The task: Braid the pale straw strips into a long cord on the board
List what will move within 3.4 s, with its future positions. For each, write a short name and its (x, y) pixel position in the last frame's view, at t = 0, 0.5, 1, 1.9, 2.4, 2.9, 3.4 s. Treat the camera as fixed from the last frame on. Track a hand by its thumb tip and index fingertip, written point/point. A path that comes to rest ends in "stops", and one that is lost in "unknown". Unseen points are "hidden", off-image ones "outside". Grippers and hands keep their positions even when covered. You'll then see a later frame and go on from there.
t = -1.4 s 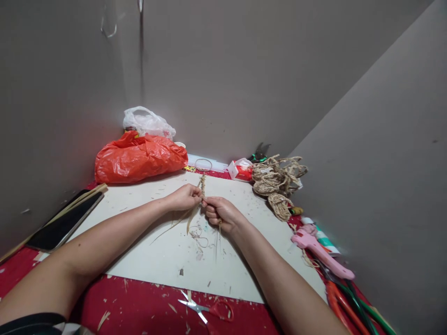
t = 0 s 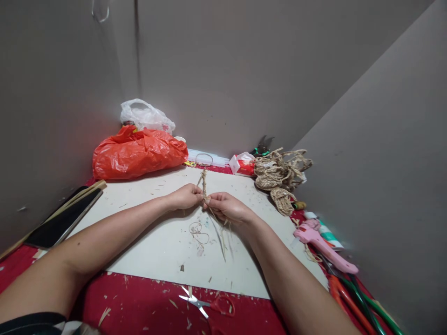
right hand: (205, 202)/(206, 208) (207, 204)/(212, 211) (203, 207)/(202, 215) (203, 194)/(209, 207) (201, 197)/(209, 207) (203, 198)/(207, 204) (203, 201)/(205, 208)

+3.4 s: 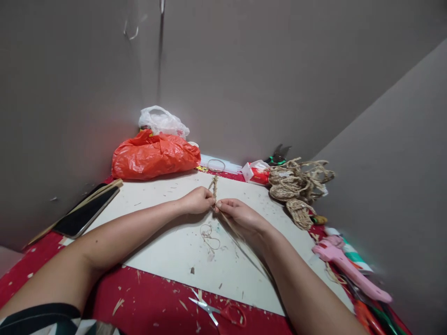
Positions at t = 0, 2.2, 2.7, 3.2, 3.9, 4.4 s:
wide pale straw strip: (80, 205) (153, 263) (202, 252) (197, 252) (238, 259) (197, 253)
right hand: (215, 205)/(217, 213) (188, 197)/(195, 201) (209, 217)/(216, 223) (213, 218)/(216, 224) (226, 210)/(227, 214) unknown

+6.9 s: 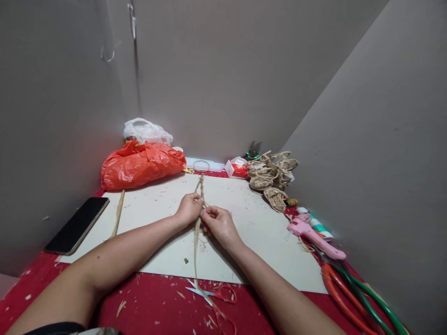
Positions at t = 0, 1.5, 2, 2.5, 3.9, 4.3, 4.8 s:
narrow pale straw strip: (196, 242) (220, 229) (216, 222) hidden hidden hidden hidden
thin straw sliver: hidden hidden (222, 210) (143, 203) stops

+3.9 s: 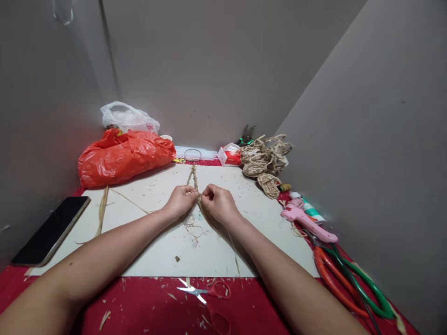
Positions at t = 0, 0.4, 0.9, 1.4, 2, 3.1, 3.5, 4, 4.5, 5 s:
left hand: (201, 193)/(199, 198) (199, 193)/(196, 197) (198, 195)/(198, 199) (200, 193)/(198, 196) (200, 194)/(196, 189) (195, 198)/(201, 200) (196, 194)/(199, 190) (198, 196)/(198, 203) stops
right hand: (204, 197)/(204, 199) (200, 198)/(206, 205) (199, 199)/(198, 207) (195, 202)/(194, 201) (195, 188)/(199, 200) (197, 194)/(203, 202) (199, 198)/(203, 200) (198, 198)/(202, 202) (199, 200)/(203, 207) (204, 200)/(206, 209)

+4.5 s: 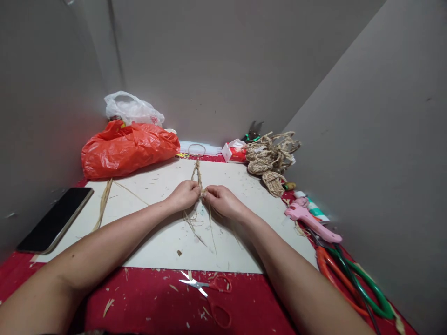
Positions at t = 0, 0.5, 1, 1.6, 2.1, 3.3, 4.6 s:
right hand: (203, 194)/(207, 202) (208, 195)/(209, 204) (197, 207)/(198, 214) (199, 189)/(205, 202) (203, 196)/(207, 202) (201, 194)/(204, 200) (202, 200)/(204, 209)

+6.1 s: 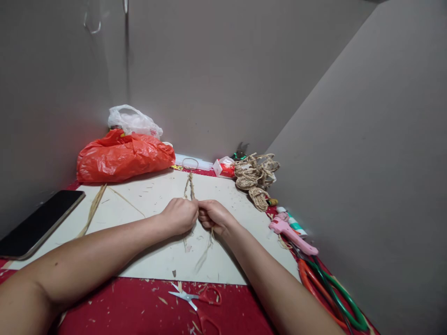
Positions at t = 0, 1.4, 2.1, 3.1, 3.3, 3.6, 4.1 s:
braided straw cord: (191, 189) (196, 193) (195, 198) (195, 188) stops
left hand: (197, 211)/(195, 213) (191, 175)/(193, 172) (128, 186)/(125, 185) (190, 197)/(192, 197) (190, 197)/(193, 201) (185, 202)/(187, 205) (189, 208)/(189, 210)

